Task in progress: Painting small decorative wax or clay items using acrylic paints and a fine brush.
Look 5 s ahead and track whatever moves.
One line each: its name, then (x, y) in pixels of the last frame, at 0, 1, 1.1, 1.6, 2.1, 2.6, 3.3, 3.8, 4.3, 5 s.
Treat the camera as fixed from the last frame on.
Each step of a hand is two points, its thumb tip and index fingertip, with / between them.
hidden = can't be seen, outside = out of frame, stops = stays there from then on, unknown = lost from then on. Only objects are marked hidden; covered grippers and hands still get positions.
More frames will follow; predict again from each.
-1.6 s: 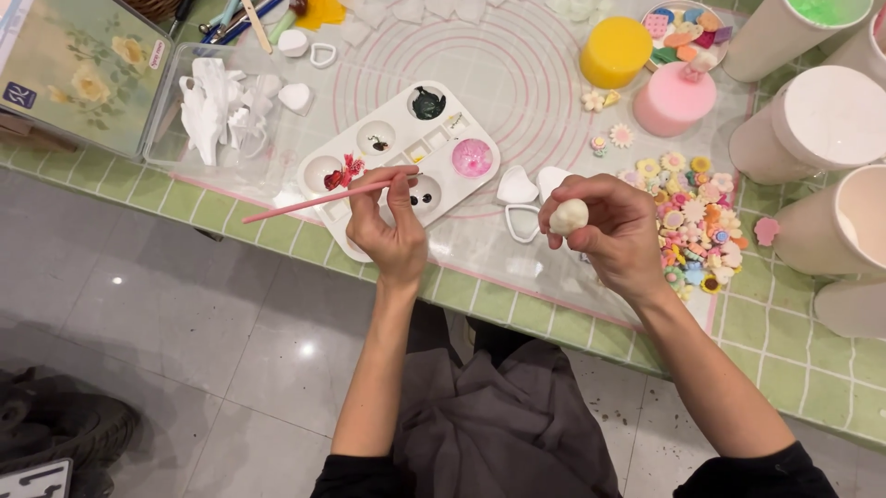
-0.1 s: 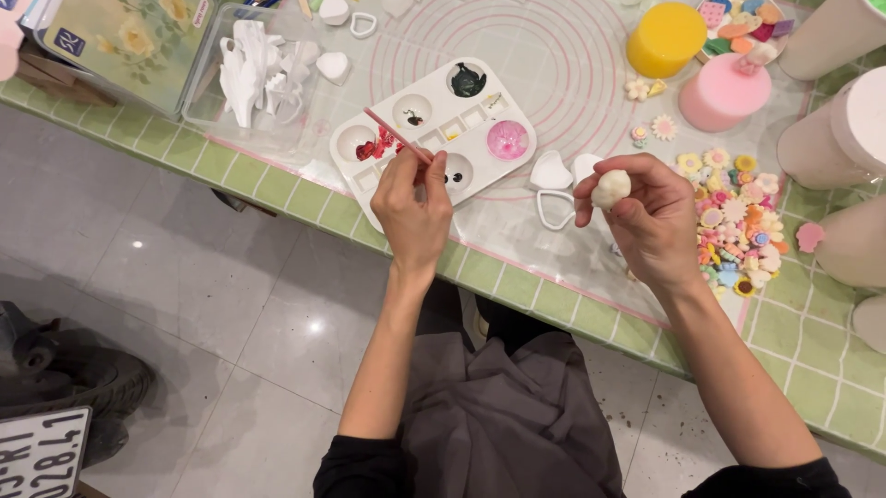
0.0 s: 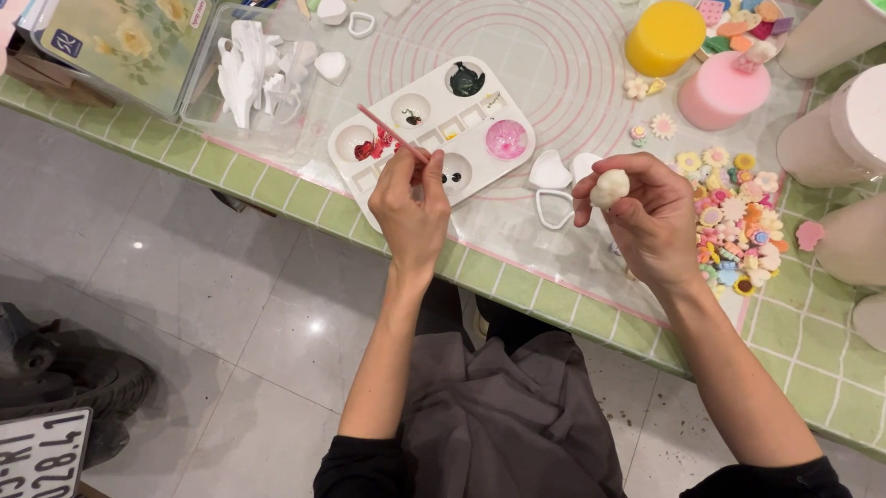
pink fine paintbrush: (403, 141) (390, 142) (363, 145) (450, 92) (475, 177) (482, 152) (486, 142) (488, 137) (499, 135) (506, 136)
small cream-white figurine: (609, 188) (611, 188) (611, 188) (625, 188) (651, 187) (635, 188) (636, 182) stops
left hand: (436, 154)/(430, 163) (431, 151)/(426, 157) (423, 147)/(420, 154) (534, 118)/(548, 130) (634, 174)/(627, 151) (622, 165)/(618, 153) (624, 161)/(620, 148) (624, 156)/(620, 147) (630, 152)/(625, 148) (633, 152)/(626, 150)
right hand: (627, 207)/(601, 170) (631, 207)/(602, 170) (631, 208)/(604, 171) (647, 204)/(614, 171) (689, 201)/(640, 170) (661, 200)/(624, 173) (663, 193)/(627, 168) stops

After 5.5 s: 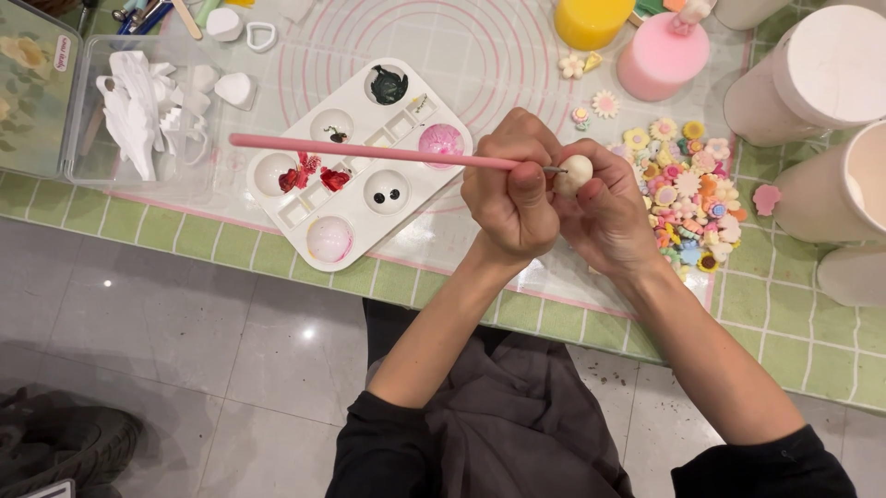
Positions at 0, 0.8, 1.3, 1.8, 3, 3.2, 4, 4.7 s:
pink fine paintbrush: (401, 155) (410, 171) (226, 163) (298, 137) (334, 139) (327, 137) (366, 144) (351, 165)
small cream-white figurine: (573, 174) (572, 175) (578, 163) (565, 160) (561, 162) (550, 163) (585, 180) (594, 182)
left hand: (535, 167)/(537, 158) (543, 172)/(542, 160) (378, 162)/(398, 150) (353, 162)/(348, 170) (373, 168)/(364, 179) (369, 168)/(363, 178) (546, 173)/(543, 155) (557, 186)/(556, 160)
right hand: (599, 182)/(560, 158) (599, 183)/(563, 163) (616, 165)/(557, 153) (595, 155)/(552, 143) (595, 151)/(544, 146) (576, 169)/(543, 140) (617, 175)/(564, 171) (630, 165)/(583, 183)

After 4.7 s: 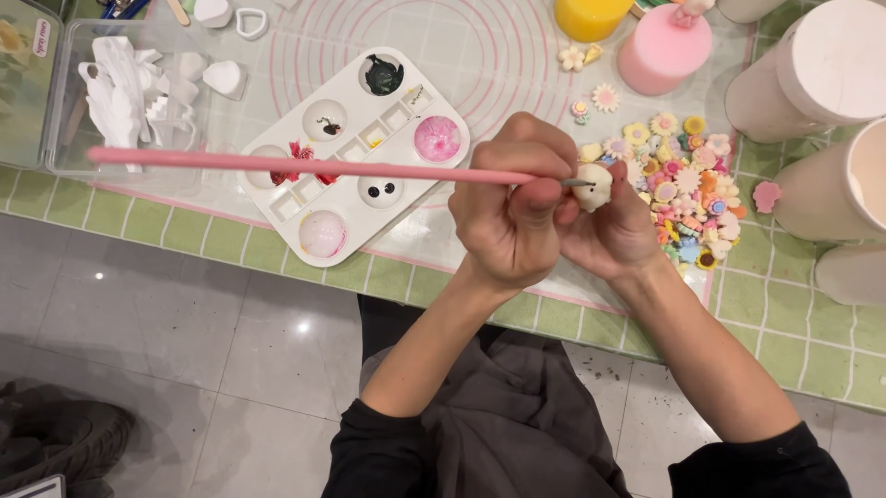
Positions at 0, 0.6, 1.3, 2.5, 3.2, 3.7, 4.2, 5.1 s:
pink fine paintbrush: (349, 169) (370, 174) (438, 144) (477, 116) (483, 119) (484, 116) (489, 117) (474, 118)
left hand: (553, 192)/(553, 165) (568, 189)/(561, 163) (592, 165)/(573, 156) (594, 148)/(573, 146) stops
right hand: (627, 170)/(580, 187) (620, 170)/(571, 178) (608, 162)/(555, 167) (603, 157)/(555, 159) stops

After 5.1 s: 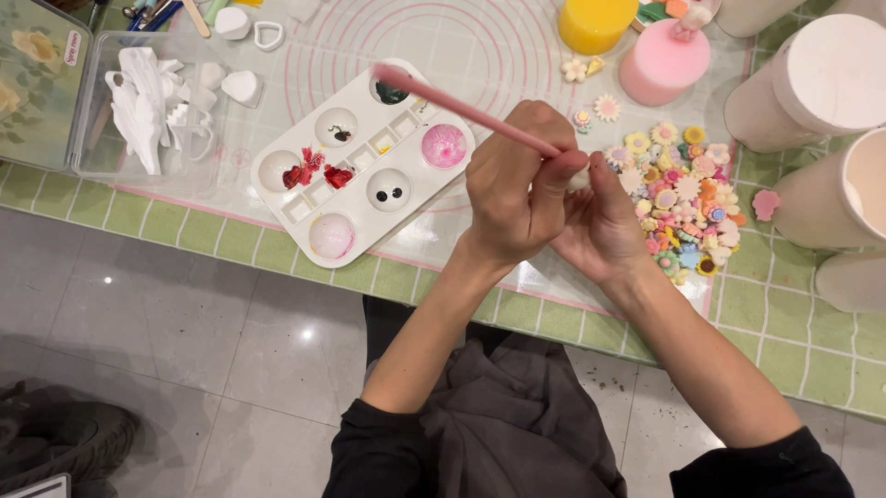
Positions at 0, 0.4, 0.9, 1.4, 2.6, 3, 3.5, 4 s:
pink fine paintbrush: (479, 119) (475, 121) (494, 124) (409, 54) (492, 156) (498, 168) (501, 173) (477, 181)
small cream-white figurine: hidden hidden hidden (613, 136) (622, 84) (610, 87) (600, 102) (600, 117)
left hand: (592, 149)/(572, 149) (590, 149)/(571, 149) (596, 149)/(574, 150) (454, 77)/(469, 111) (495, 195)/(477, 159) (505, 202)/(487, 168) (505, 198)/(487, 178) (600, 165)/(598, 144)
right hand: (603, 158)/(558, 163) (604, 156)/(555, 166) (606, 158)/(559, 161) (642, 134)/(600, 117) (651, 90)/(608, 76) (639, 94)/(593, 82) (625, 113)/(585, 104) (617, 134)/(576, 123)

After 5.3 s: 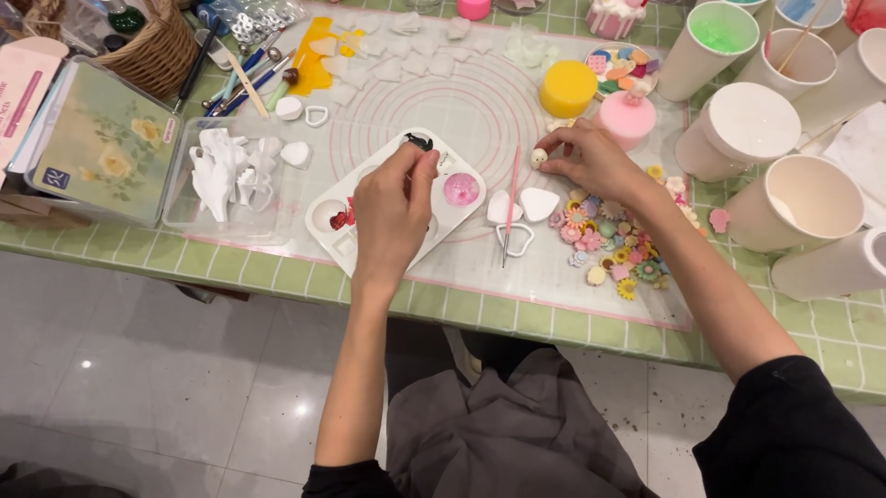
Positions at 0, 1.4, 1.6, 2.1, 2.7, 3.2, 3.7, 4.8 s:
left hand: (434, 153)/(427, 175) (845, 102)/(831, 76) outside outside outside outside unknown
right hand: (542, 171)/(541, 150) outside outside outside outside outside unknown

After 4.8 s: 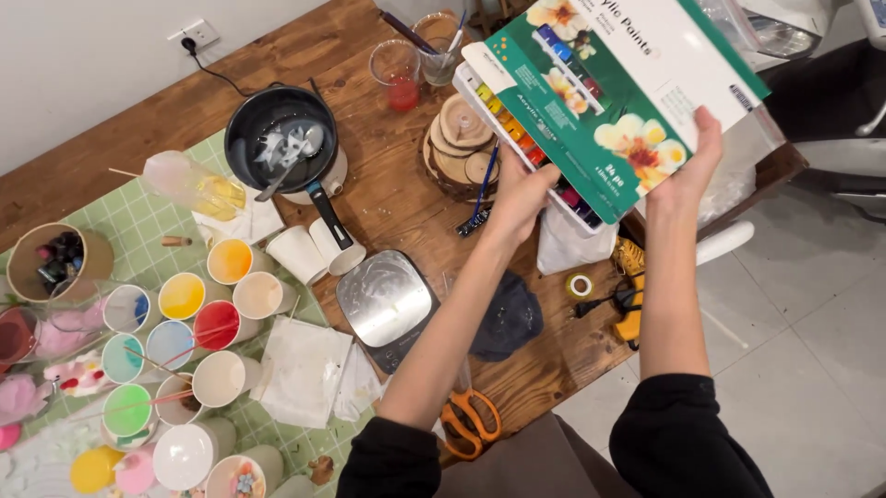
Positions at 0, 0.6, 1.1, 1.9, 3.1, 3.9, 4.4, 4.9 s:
green and white acrylic paints box: (623, 90) (622, 98) (523, 151) (385, 244) (369, 279) (375, 271) stops
white tray of paint tubes: (529, 149) (524, 151) (456, 221) (345, 334) (338, 355) (344, 344) (339, 351) (336, 353)
orange-yellow paint tube: (514, 130) (514, 135) (439, 206) (288, 363) (275, 396) (281, 387) stops
left hand: (563, 171)/(539, 130) (529, 189)/(505, 139) (409, 247)/(398, 232) (295, 382)/(268, 376) (261, 420)/(264, 427) (271, 407)/(274, 414) (263, 409)/(268, 412) (264, 405)/(268, 406)
right hand: (701, 113)/(680, 93) (668, 147)/(646, 123) (579, 188)/(561, 172) (448, 276)/(424, 262) (451, 301)/(416, 282) (459, 291)/(423, 273) stops

